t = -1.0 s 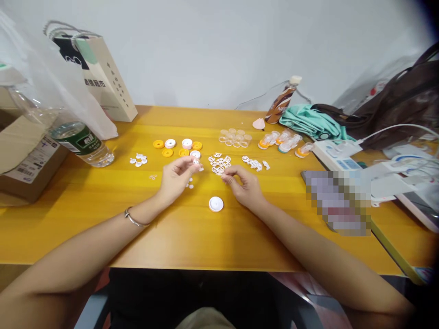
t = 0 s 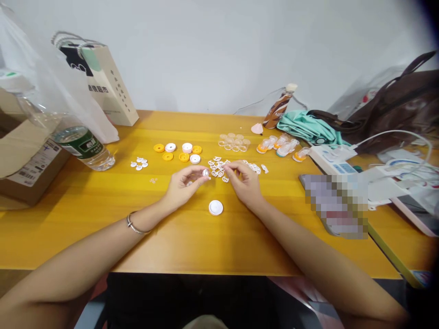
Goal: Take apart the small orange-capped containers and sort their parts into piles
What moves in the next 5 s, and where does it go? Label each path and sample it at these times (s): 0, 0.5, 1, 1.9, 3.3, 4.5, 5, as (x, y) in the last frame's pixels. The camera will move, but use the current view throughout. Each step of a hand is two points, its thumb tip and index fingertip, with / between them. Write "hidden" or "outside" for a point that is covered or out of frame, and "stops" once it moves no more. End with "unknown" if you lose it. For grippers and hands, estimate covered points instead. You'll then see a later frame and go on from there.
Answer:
white plastic stem insert: (206, 174) (208, 179) (210, 180) (212, 183) (210, 182) stops
white perforated plate: (205, 173) (208, 178) (210, 180) (212, 184) (212, 182) (211, 174) (211, 182)
left hand: (208, 178)/(208, 171) (207, 180)/(214, 175) (211, 185)/(211, 177) (207, 186)/(214, 179) (207, 182)/(212, 182) (206, 176)/(210, 185) (208, 177)/(208, 191)
right hand: (225, 168)/(221, 167) (211, 185)/(209, 184) (213, 185)/(214, 185) (214, 183)/(212, 180) (217, 185)/(210, 180) (215, 186)/(213, 167) (214, 186)/(213, 187)

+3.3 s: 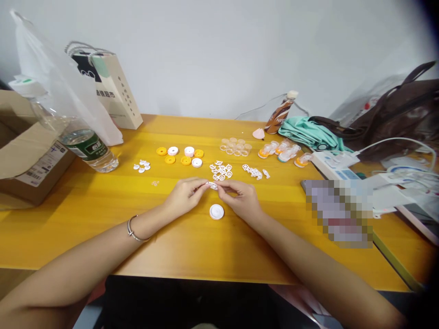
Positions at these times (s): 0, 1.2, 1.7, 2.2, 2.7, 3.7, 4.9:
white plastic stem insert: (212, 186) (209, 181) (209, 184) (202, 169) (210, 177) (275, 171) (269, 173)
white perforated plate: (213, 186) (213, 178) (213, 186) (227, 173) (218, 168) hidden hidden
left hand: (208, 186)/(213, 186) (208, 180)/(211, 189) (210, 181)/(210, 194) (201, 172)/(202, 185) (207, 179)/(210, 191) (213, 196)/(215, 198) (216, 209)/(215, 201)
right hand: (218, 189)/(211, 184) (217, 190)/(215, 171) (216, 190)/(214, 191) (227, 178)/(224, 179) (223, 170)/(219, 167) (274, 167)/(275, 169) (213, 213)/(217, 203)

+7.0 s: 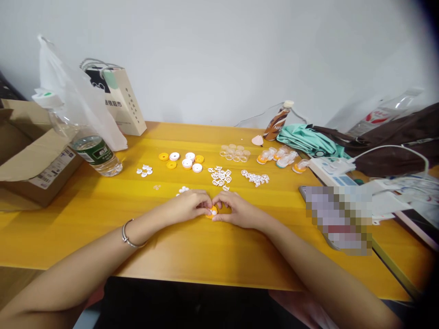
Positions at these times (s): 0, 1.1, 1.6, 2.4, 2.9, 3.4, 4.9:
small white plug: (214, 212) (214, 211) (213, 210) (191, 191) hidden hidden hidden
left hand: (212, 211)/(210, 211) (211, 210)/(211, 210) (208, 208)/(208, 211) (193, 194)/(192, 191) (215, 210)/(215, 209) (216, 211)/(215, 208) (193, 196)/(189, 194)

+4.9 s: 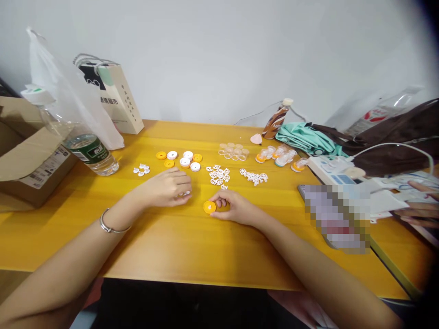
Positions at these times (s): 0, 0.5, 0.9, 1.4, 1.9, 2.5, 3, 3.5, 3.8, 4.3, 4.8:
orange round cap: (209, 207) (212, 206) (212, 206) (211, 207) (211, 208) (211, 207) (210, 206) (210, 206) (210, 206) (210, 205) (211, 197)
tiny clear ring: (209, 207) (210, 207) (210, 206) (211, 206) (209, 205) (210, 204) (210, 202) (157, 182) (155, 186) stops
left hand: (191, 195)/(187, 193) (207, 206)/(207, 206) (206, 207)/(207, 206) (209, 208)/(211, 206) (208, 208)/(210, 206) (209, 207)/(210, 206) (209, 198)/(208, 199) (156, 182)/(158, 186) (152, 184)/(154, 188) (174, 177)/(170, 179) (202, 199)/(205, 202)
right hand: (213, 214)/(211, 206) (213, 212)/(213, 206) (213, 212)/(213, 206) (213, 213)/(212, 206) (213, 213)/(212, 207) (214, 213)/(212, 206) (213, 213)/(211, 206) (213, 213)/(211, 205) (213, 213)/(211, 205) (213, 212)/(210, 203) (213, 208)/(211, 195)

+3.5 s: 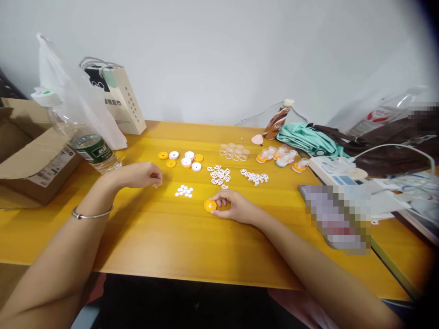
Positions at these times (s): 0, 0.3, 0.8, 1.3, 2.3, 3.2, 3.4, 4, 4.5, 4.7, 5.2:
orange round cap: (210, 206) (210, 205) (211, 204) (212, 196) (172, 163) stops
small white valve disc: hidden hidden hidden (210, 206) (210, 206) (201, 190) (182, 182) (140, 167) stops
teal and white container base: (281, 162) (281, 162) (281, 162) (281, 162) (281, 162) (279, 159) (260, 164) (219, 208) (219, 207) (219, 206) (211, 204)
clear plastic cover: (290, 155) (290, 155) (290, 155) (290, 155) (290, 155) (288, 153) (270, 159) (221, 203) (221, 203) (221, 203) (219, 199)
left hand: (158, 181)/(160, 186) (154, 183)/(156, 188) (175, 177)/(171, 179) (202, 199)/(206, 201) (192, 185)/(199, 177) (193, 188)/(200, 192) (154, 158)/(159, 159) (137, 161)/(141, 162) (203, 197)/(203, 189) (215, 220)/(211, 203) (220, 211)/(209, 204)
right hand: (213, 213)/(211, 205) (213, 212)/(211, 205) (213, 211)/(211, 203) (213, 207)/(212, 194) (235, 177)/(233, 181) (276, 161)/(277, 157) (261, 163)/(265, 157) (214, 214)/(214, 200) (215, 219)/(221, 201) (215, 219)/(220, 202) (214, 208)/(219, 197)

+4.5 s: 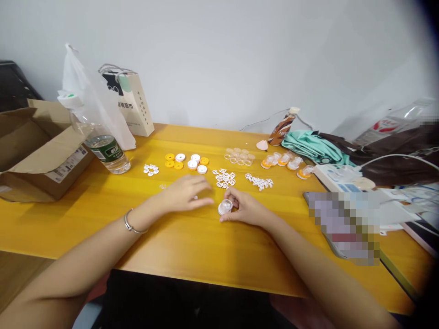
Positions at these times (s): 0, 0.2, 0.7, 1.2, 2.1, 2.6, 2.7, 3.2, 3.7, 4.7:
teal and white container base: (224, 209) (224, 209) (217, 206) (217, 208) (214, 205) (213, 207) (210, 206) (213, 203) (212, 199) (219, 202)
clear plastic cover: (227, 206) (227, 205) (225, 201) (224, 205) (224, 201) (223, 205) (224, 199) (234, 162) (224, 157) hidden
white perforated insert assembly: (226, 207) (226, 206) (224, 202) (223, 206) (222, 203) (222, 207) (219, 204) (225, 203) (224, 200) (219, 195)
left hand: (209, 199)/(208, 191) (220, 223)/(216, 206) (225, 213)/(214, 206) (224, 216)/(218, 210) (220, 214)/(216, 205) (218, 214)/(215, 210) (216, 212)/(211, 210) (218, 213)/(225, 198) (217, 209)/(223, 192) (219, 208)/(215, 199)
right hand: (220, 221)/(226, 204) (220, 221)/(225, 204) (220, 210)/(224, 199) (220, 205)/(227, 201) (220, 207)/(222, 196) (223, 207)/(222, 204) (229, 203)/(229, 198) (231, 166)/(234, 162) (225, 156)/(232, 155) (219, 204)/(216, 200)

